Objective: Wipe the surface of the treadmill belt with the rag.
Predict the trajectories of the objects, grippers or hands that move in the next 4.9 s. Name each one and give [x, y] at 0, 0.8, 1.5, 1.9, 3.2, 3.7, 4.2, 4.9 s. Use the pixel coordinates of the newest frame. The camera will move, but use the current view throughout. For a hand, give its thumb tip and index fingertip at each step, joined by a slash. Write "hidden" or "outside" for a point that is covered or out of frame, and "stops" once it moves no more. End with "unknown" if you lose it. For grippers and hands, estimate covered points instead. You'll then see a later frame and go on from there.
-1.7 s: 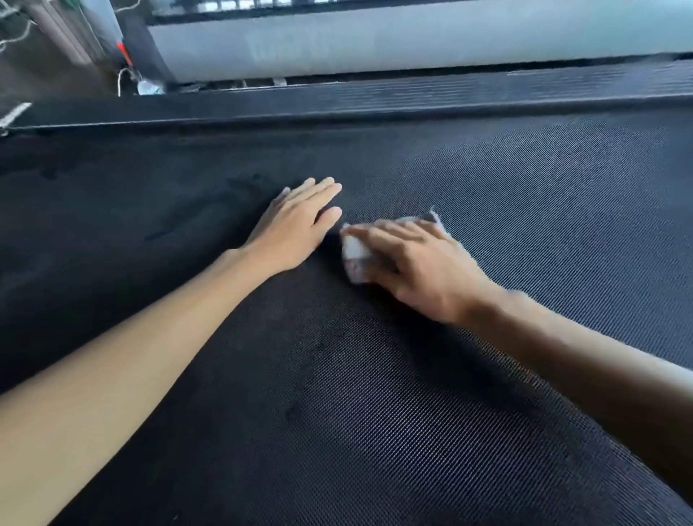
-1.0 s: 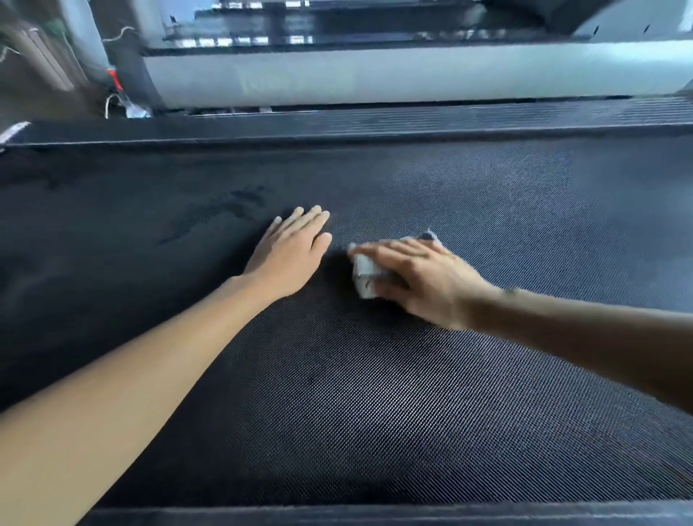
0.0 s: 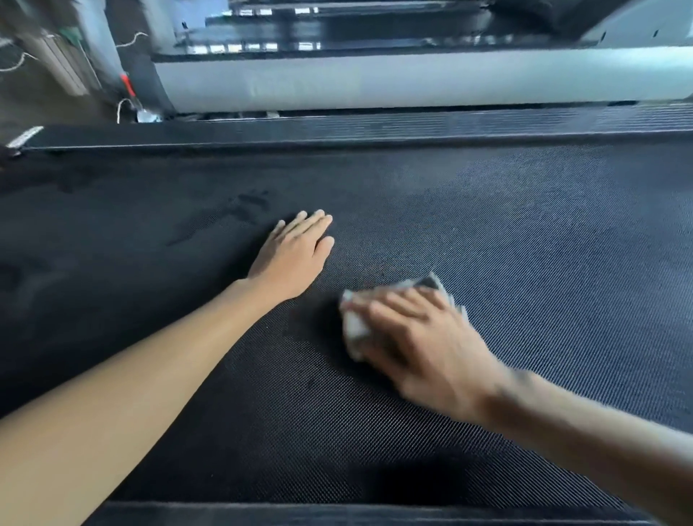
gray rag: [390, 312] [403, 300] [384, 271] [371, 273] [375, 353] [378, 345] [382, 321] [415, 275]
left hand: [328, 236]/[329, 212] [316, 233]/[316, 211] [317, 233]/[317, 211] [316, 233]/[317, 210] [318, 234]/[318, 211] [318, 234]/[319, 212] [318, 234]/[319, 210] [325, 222]/[317, 219]
right hand: [360, 341]/[351, 304] [386, 321]/[367, 293] [348, 283]/[345, 257] [346, 290]/[346, 257] [366, 393]/[334, 344] [357, 385]/[333, 335] [354, 356]/[339, 313] [399, 303]/[380, 263]

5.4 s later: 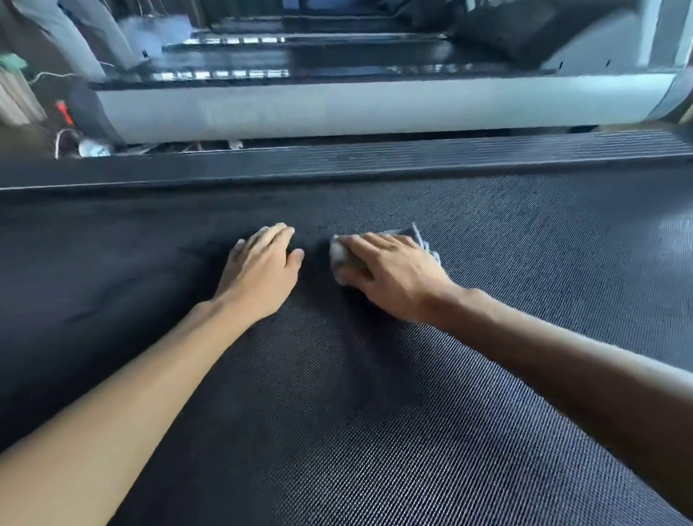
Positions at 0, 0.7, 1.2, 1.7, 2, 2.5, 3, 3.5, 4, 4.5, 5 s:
gray rag: [377, 254] [426, 229] [388, 233] [388, 222] [369, 196] [378, 195] [421, 229] [447, 266] [420, 237] [349, 376] [251, 369]
left hand: [297, 246]/[289, 223] [297, 245]/[290, 218] [291, 236]/[281, 208] [291, 230]/[274, 207] [292, 232]/[275, 216] [292, 232]/[275, 210] [286, 242]/[276, 216] [291, 281]/[282, 248] [282, 287]/[282, 252] [224, 326]/[226, 280] [172, 339]/[179, 294]
right hand: [339, 266]/[337, 236] [394, 233]/[398, 215] [364, 240]/[363, 215] [360, 237]/[359, 211] [336, 195]/[342, 183] [343, 195]/[349, 188] [385, 225]/[390, 202] [407, 265]/[410, 235] [384, 237]/[387, 212] [304, 414]/[300, 353] [201, 401]/[209, 352]

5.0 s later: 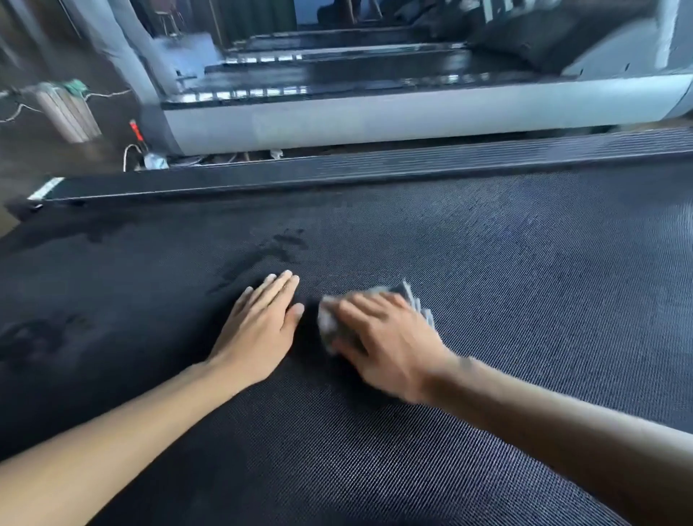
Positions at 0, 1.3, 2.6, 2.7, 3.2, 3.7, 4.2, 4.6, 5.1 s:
gray rag: [366, 317] [400, 271] [394, 276] [366, 331] [399, 288] [391, 286] [397, 318] [427, 283] [426, 268]
right hand: [336, 337]/[330, 306] [378, 287]/[371, 259] [358, 281]/[361, 262] [336, 352]/[333, 323] [376, 303]/[364, 263] [355, 293]/[345, 271] [360, 337]/[348, 309] [391, 288]/[385, 261] [392, 265]/[392, 245]

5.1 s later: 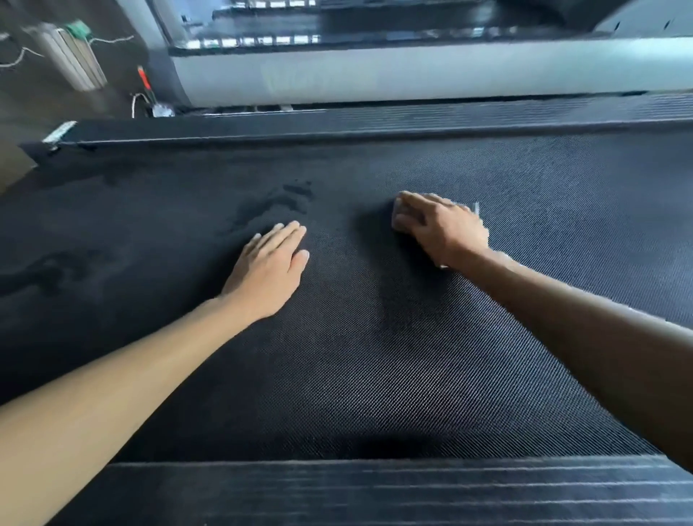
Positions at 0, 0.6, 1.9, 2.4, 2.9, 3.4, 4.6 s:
gray rag: [429, 221] [438, 193] [393, 155] [398, 161] [386, 168] [369, 174] [355, 214]
left hand: [303, 247]/[303, 221] [307, 218]/[309, 212] [278, 165]/[274, 153] [276, 164]/[274, 152] [277, 163]/[274, 151] [278, 163]/[274, 151] [265, 173]/[270, 164]
right hand: [396, 217]/[398, 198] [402, 188]/[405, 177] [362, 152]/[364, 140] [368, 162]/[371, 148] [359, 175]/[357, 155] [343, 183]/[340, 166] [329, 223]/[320, 202]

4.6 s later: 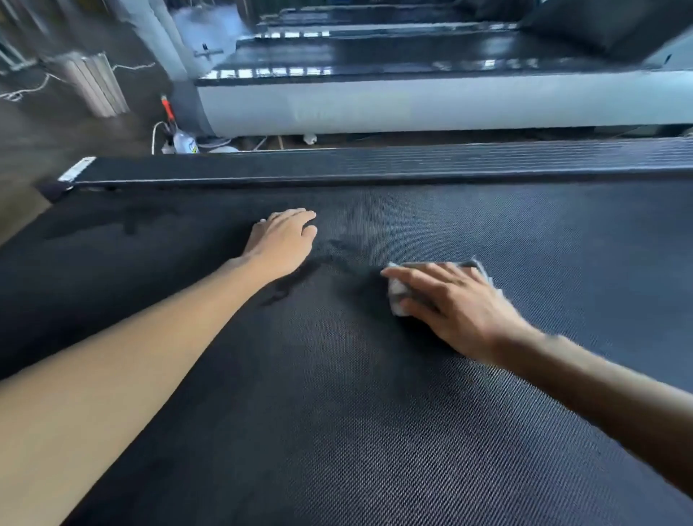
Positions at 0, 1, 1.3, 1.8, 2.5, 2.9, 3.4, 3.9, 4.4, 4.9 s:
gray rag: [431, 287] [415, 223] [371, 276] [363, 298] [371, 292] [265, 519] [293, 440] [345, 341] [392, 281] [327, 353]
left hand: [309, 224]/[312, 211] [272, 276]/[267, 249] [263, 258]/[266, 245] [266, 259]/[265, 235] [253, 294]/[255, 265] [250, 298]/[253, 269] [236, 305]/[238, 272] stops
right hand: [399, 299]/[384, 268] [378, 220]/[379, 206] [346, 286]/[333, 256] [336, 316]/[323, 284] [335, 299]/[324, 270] outside [240, 489]/[233, 433] [296, 357]/[292, 321] [355, 279]/[353, 257] [296, 371]/[277, 330]

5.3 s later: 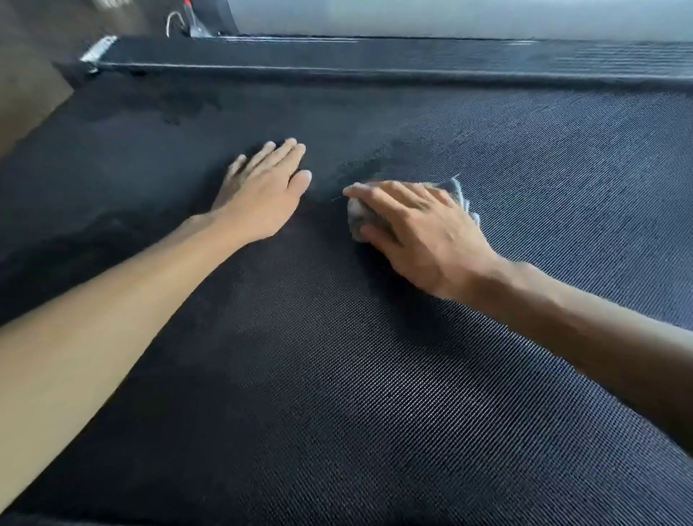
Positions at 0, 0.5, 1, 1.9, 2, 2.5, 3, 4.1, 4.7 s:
gray rag: [405, 210] [431, 125] [448, 120] [388, 154] [458, 143] [383, 152] [365, 161] [360, 193] [360, 247]
left hand: [301, 170]/[299, 143] [308, 153]/[307, 127] [305, 152]/[305, 126] [296, 141]/[289, 114] [298, 141]/[290, 115] [288, 140]/[280, 114] [288, 141]/[282, 115] [274, 148]/[271, 122] [276, 162]/[277, 135]
right hand: [361, 223]/[349, 187] [381, 102]/[382, 96] [409, 106]/[406, 105] [352, 159]/[344, 135] [418, 141]/[414, 123] [343, 154]/[335, 129] [326, 167]/[316, 144] [315, 215]/[302, 186] [325, 282]/[298, 249]

